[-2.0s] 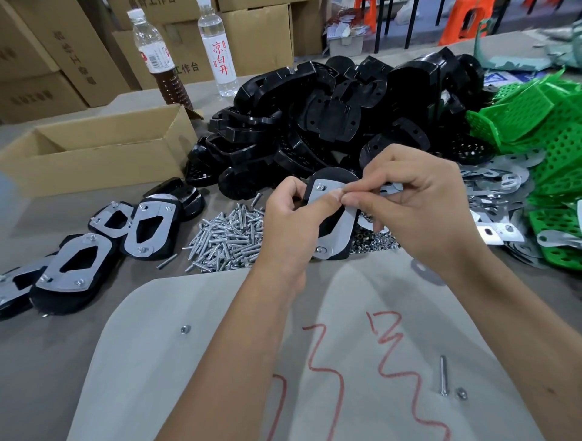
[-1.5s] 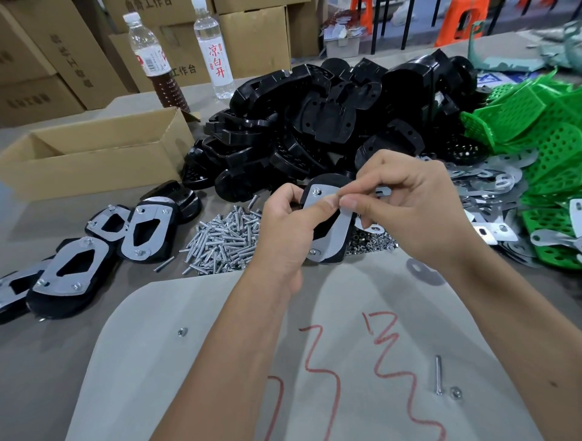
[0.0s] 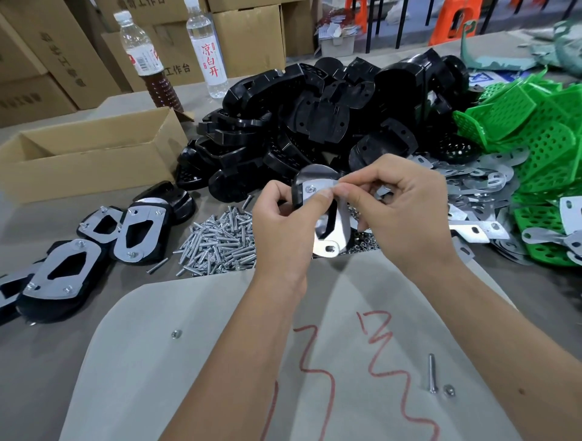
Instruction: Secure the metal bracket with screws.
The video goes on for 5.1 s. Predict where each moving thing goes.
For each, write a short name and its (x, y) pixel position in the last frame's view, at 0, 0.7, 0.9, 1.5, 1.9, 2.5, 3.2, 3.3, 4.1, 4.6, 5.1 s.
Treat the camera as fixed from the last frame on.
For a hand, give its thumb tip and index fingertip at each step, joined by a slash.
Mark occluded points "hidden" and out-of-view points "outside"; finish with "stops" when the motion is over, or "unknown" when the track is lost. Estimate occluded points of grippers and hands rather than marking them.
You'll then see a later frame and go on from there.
black plastic base with metal bracket: (322, 211) (324, 209) (326, 211) (314, 224) (319, 222) (316, 222) (316, 223) (315, 222) (316, 222) (319, 218) (311, 214)
small steel nut: hidden (337, 189) (340, 190) (333, 205) (333, 204) (330, 199) (333, 202) (332, 201) (332, 200) (329, 196) (327, 192)
left hand: (326, 192)/(306, 202) (327, 199)/(292, 212) (331, 200)/(297, 212) (323, 210)/(297, 210) (328, 206)/(297, 211) (324, 207)/(293, 212) (323, 207)/(293, 213) (323, 207)/(293, 213) (324, 207)/(296, 213) (329, 203)/(301, 209) (324, 197)/(300, 203)
right hand: (337, 188)/(341, 186) (343, 192)/(337, 187) (346, 193)/(341, 187) (339, 207)/(336, 205) (332, 205)/(345, 205) (337, 202)/(330, 197) (342, 201)/(332, 201) (343, 200)/(331, 200) (338, 201)/(333, 201) (336, 195)/(346, 202) (336, 191)/(334, 195)

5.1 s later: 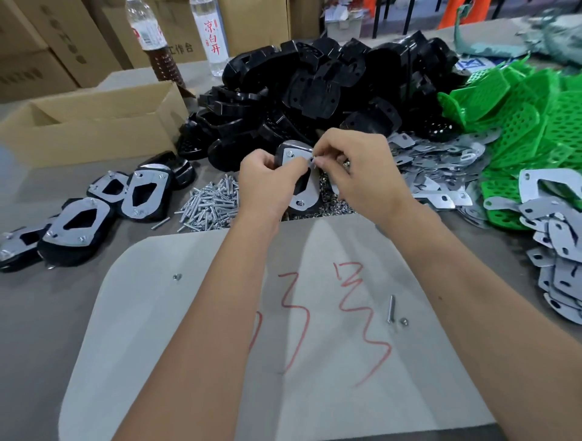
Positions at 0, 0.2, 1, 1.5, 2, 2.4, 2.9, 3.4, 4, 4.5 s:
black plastic base with metal bracket: (298, 178) (299, 180) (284, 173) (266, 172) (284, 181) (290, 187) (292, 183) (291, 182) (291, 181) (298, 181)
small steel nut: hidden hidden hidden hidden (318, 154) (318, 156) (306, 163) (308, 166) (307, 163) (310, 159)
left hand: (310, 163)/(288, 167) (307, 170)/(286, 173) (283, 162)/(266, 167) (269, 157)/(250, 164) (292, 162)/(272, 168) (302, 170)/(285, 170) (303, 170)/(283, 171) (302, 171)/(281, 167) (302, 167)/(275, 170) (308, 166)/(285, 168)
right hand: (321, 158)/(319, 162) (315, 158)/(325, 165) (326, 161)/(318, 156) (313, 203)/(317, 203) (325, 160)/(317, 152) (319, 162)/(317, 150) (306, 170)/(308, 159) (307, 173)/(305, 164) (309, 167)/(304, 162) (315, 159)/(312, 161)

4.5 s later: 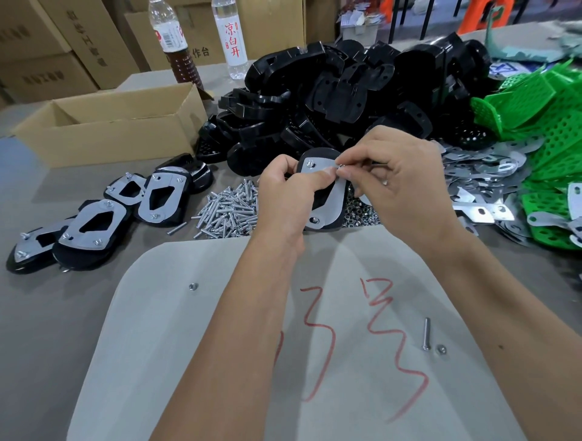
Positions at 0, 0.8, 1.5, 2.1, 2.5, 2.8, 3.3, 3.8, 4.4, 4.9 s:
left hand: (335, 173)/(310, 175) (328, 173)/(304, 175) (331, 173)/(307, 179) (326, 174)/(304, 178) (332, 174)/(308, 179) (329, 173)/(306, 181) (321, 170)/(302, 179) (320, 171)/(299, 180) (334, 168)/(306, 177) (334, 165)/(308, 175)
right hand: (343, 166)/(340, 168) (344, 170)/(339, 161) (336, 175)/(340, 167) (339, 174)/(343, 171) (338, 169)/(342, 164) (348, 167)/(343, 164) (374, 132)/(348, 168) (369, 138)/(357, 168) (344, 163)/(355, 175) (344, 155)/(359, 179)

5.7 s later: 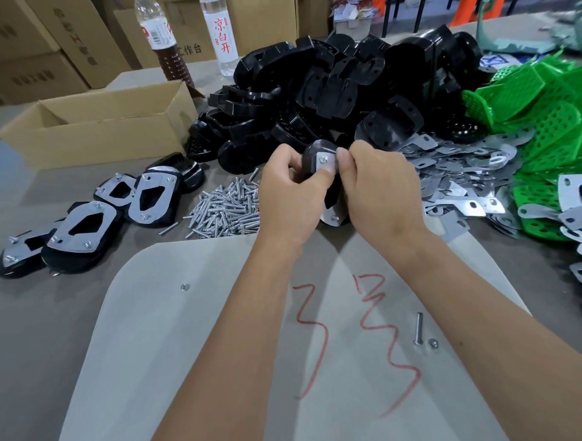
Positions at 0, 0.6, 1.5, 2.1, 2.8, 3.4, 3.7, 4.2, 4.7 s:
black plastic base with metal bracket: (327, 180) (327, 169) (294, 160) (299, 152) (313, 153) stops
small steel nut: hidden hidden (289, 133) (291, 125) (314, 128) (308, 126) (311, 125) stops
small steel nut: hidden hidden hidden (342, 149) (341, 155) (332, 164) (326, 168) (324, 169) hidden
left hand: (333, 163)/(304, 176) (331, 156)/(306, 171) (277, 151)/(274, 171) (316, 170)/(308, 150) (322, 160)/(316, 154) (318, 160)/(306, 154) (322, 161)/(306, 153) stops
right hand: (345, 148)/(361, 178) (349, 140)/(363, 167) (337, 186)/(337, 187) (338, 156)/(341, 144) (343, 157)/(343, 151) (333, 168)/(332, 157) (326, 172)/(330, 165) (327, 172)/(324, 165) (328, 176)/(328, 172)

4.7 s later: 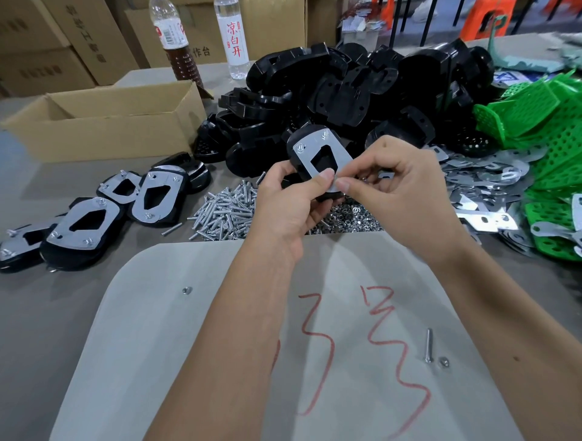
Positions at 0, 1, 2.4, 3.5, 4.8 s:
black plastic base with metal bracket: (321, 159) (298, 159) (313, 152) (315, 157) (314, 158)
small steel nut: (324, 135) (304, 135) (319, 126) (322, 133) (317, 133)
left hand: (332, 172)/(316, 163) (309, 171)/(288, 157) (327, 168)/(308, 154) (327, 173)/(309, 158) (325, 171)/(310, 162)
right hand: (339, 183)/(340, 179) (334, 219)/(337, 219) (336, 181)/(336, 179) (339, 186)/(334, 183) (341, 179)/(333, 176)

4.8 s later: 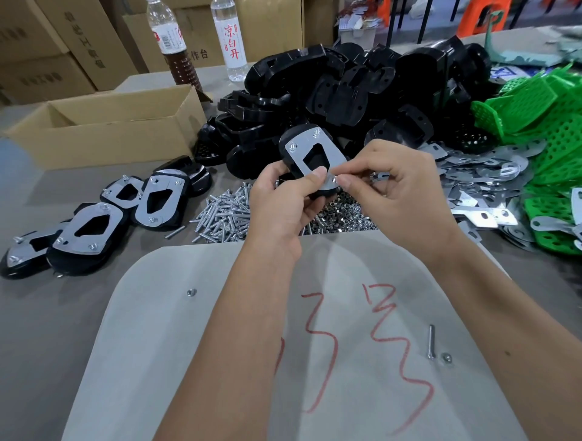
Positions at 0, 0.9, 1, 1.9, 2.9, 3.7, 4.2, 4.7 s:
small steel nut: (316, 134) (317, 134) (317, 134) (325, 134) (298, 134) (313, 130) (311, 128) (306, 129)
small steel nut: (335, 178) (335, 179) (334, 180) hidden hidden (332, 177) (339, 169) (337, 166)
right hand: (341, 179)/(333, 176) (340, 177)/(337, 178) (340, 178)/(335, 179) (332, 181)/(348, 186) (392, 127)/(370, 190) (340, 177)/(335, 177) (351, 167)/(349, 171) (345, 168)/(341, 169)

